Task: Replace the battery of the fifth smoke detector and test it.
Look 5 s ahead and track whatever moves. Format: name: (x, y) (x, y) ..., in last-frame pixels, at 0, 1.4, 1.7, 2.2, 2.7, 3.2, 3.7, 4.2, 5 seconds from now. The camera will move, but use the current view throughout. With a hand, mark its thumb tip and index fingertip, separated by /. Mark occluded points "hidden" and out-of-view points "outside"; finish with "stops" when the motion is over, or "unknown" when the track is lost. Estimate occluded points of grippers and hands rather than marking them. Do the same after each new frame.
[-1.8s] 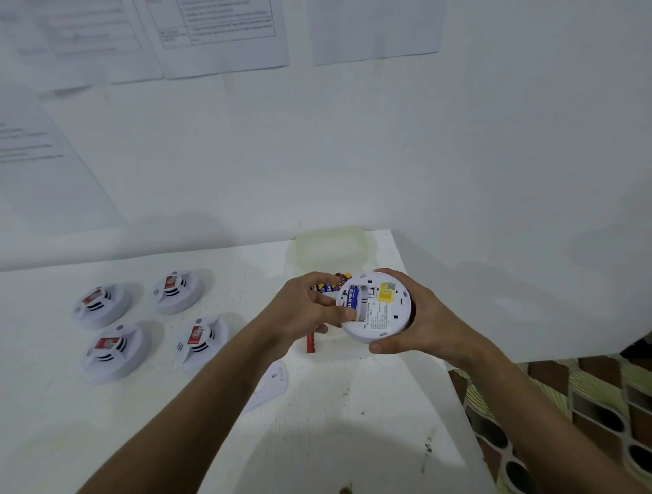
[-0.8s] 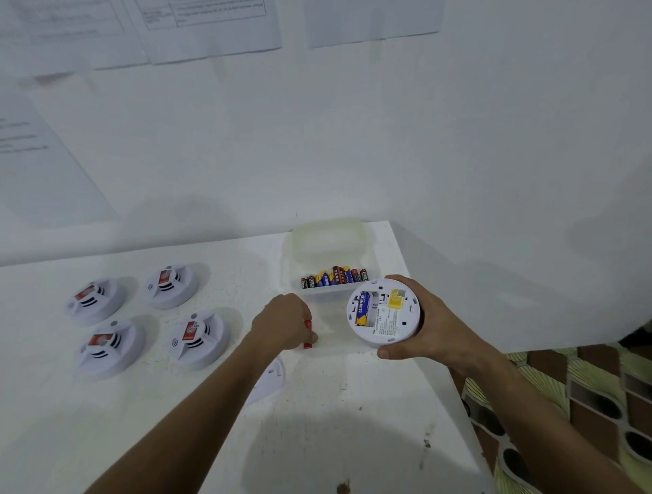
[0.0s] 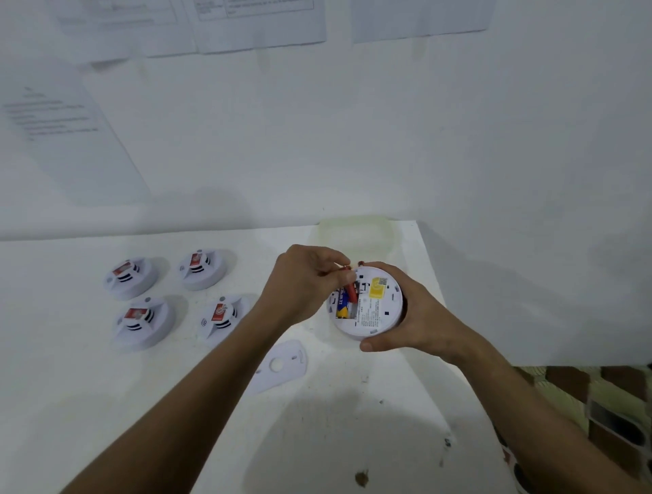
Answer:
white round smoke detector: (367, 301) (331, 316) (339, 322) (334, 319) (309, 315) (301, 314) (289, 314) (282, 305) (274, 301)
red battery: (351, 291) (314, 317) (322, 324) (317, 321) hidden hidden hidden hidden hidden
white mounting plate: (277, 366) (277, 366) (279, 364) (257, 316) (309, 308) (304, 308) (295, 310) (293, 300) hidden
left hand: (353, 271)/(349, 264) (276, 377)/(269, 334) (276, 388)/(263, 354) (259, 345)/(243, 312) (296, 337)/(298, 284) (288, 333)/(295, 288) (262, 335)/(272, 308) (254, 315)/(252, 258) (257, 341)/(267, 268)
right hand: (363, 347)/(358, 273) (335, 365)/(322, 288) (344, 372)/(330, 295) (338, 372)/(326, 292) (308, 364)/(303, 285) (298, 363)/(292, 287) (290, 362)/(280, 285) (288, 346)/(283, 266) (281, 349)/(271, 277)

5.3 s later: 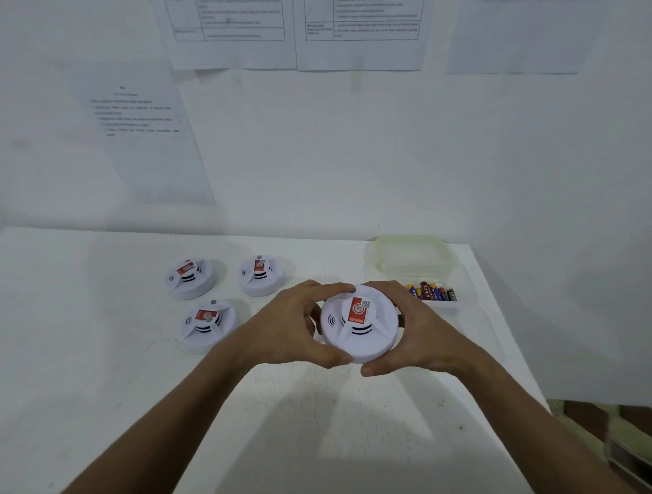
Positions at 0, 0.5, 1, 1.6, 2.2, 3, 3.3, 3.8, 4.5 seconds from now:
white round smoke detector: (360, 322) (334, 316) (311, 311) (309, 309) (307, 298) (307, 295) (308, 291) (311, 278) (319, 262)
left hand: (352, 356)/(362, 287) (321, 345)/(335, 284) (298, 336)/(315, 284) (295, 334)/(312, 279) (291, 327)/(306, 271) (293, 321)/(305, 266) (293, 317)/(305, 264) (298, 300)/(309, 255) (310, 280)/(316, 247)
right hand: (362, 370)/(356, 289) (335, 363)/(337, 285) (310, 354)/(317, 283) (309, 352)/(314, 280) (304, 341)/(313, 269) (305, 334)/(313, 265) (307, 329)/(315, 264) (310, 314)/(320, 254) (320, 290)/(329, 246)

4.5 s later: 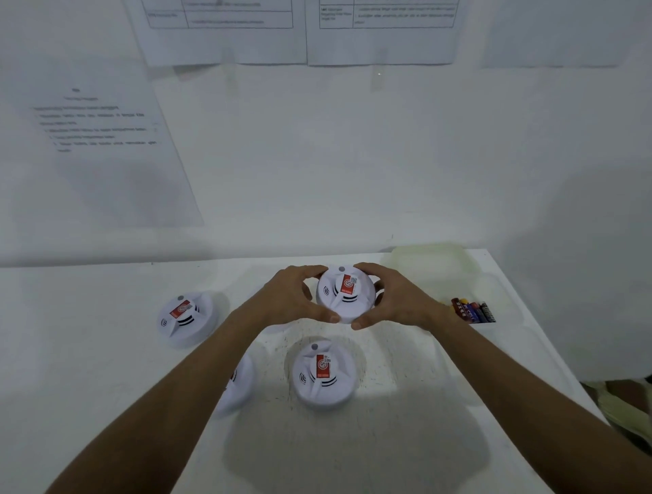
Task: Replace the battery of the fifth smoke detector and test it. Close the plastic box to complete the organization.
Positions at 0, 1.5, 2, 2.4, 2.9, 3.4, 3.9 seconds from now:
white round smoke detector: (345, 292) (351, 307) stops
large translucent lid: (436, 267) (436, 267) (434, 261) (438, 250) (506, 303) (504, 361) (516, 393)
left hand: (340, 317)/(339, 274) (417, 260)/(395, 238) (419, 260)/(385, 255) (414, 243)/(390, 234) (462, 293)/(431, 273) (468, 353)/(439, 333) (482, 385)/(442, 364)
right hand: (351, 327)/(351, 271) (468, 261)/(476, 232) (460, 264)/(463, 241) (462, 248)/(465, 227) (549, 314)/(563, 269) (550, 375)/(551, 330) (566, 403)/(571, 349)

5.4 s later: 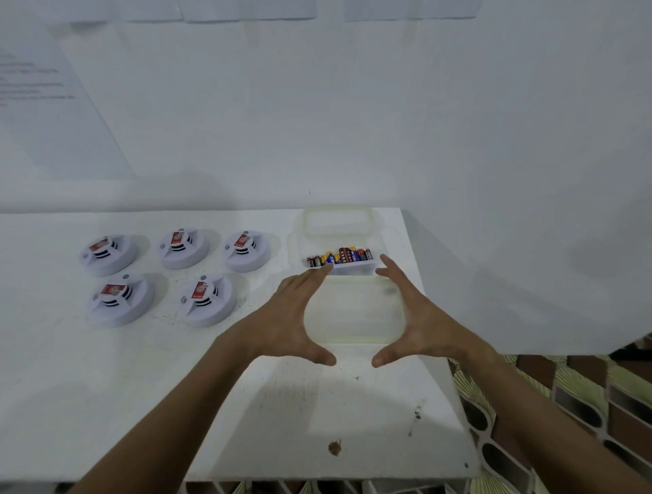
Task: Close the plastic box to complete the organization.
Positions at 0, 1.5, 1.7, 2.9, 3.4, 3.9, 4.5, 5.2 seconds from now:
small translucent lid: (339, 221) (339, 221) (336, 219) (345, 224) (346, 243) (344, 246) (349, 241) (349, 238)
left hand: (339, 359)/(331, 265) (308, 201)/(293, 180) (308, 211)/(297, 196) (306, 219)/(290, 197) (317, 241)/(296, 221) (323, 251)/(294, 217) (335, 273)/(331, 209) (331, 270)/(335, 204)
right hand: (369, 365)/(381, 255) (365, 189)/(378, 173) (365, 187)/(374, 186) (383, 196)/(380, 181) (393, 214)/(386, 208) (387, 235)/(395, 214) (360, 271)/(367, 211) (357, 268)/(360, 205)

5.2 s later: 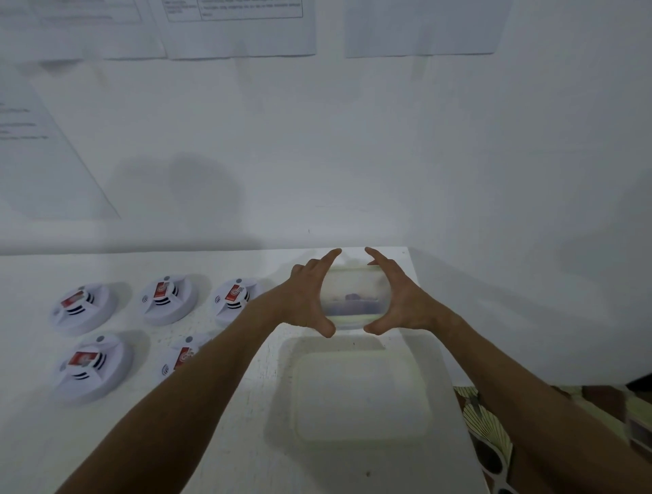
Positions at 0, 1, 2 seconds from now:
large translucent lid: (361, 396) (361, 396) (356, 364)
empty clear plastic box: (361, 402) (361, 402) (356, 375)
left hand: (334, 330)/(338, 252) (324, 388)/(289, 288) (335, 413)/(291, 325)
right hand: (364, 328)/(365, 252) (406, 366)/(425, 293) (388, 404)/(411, 325)

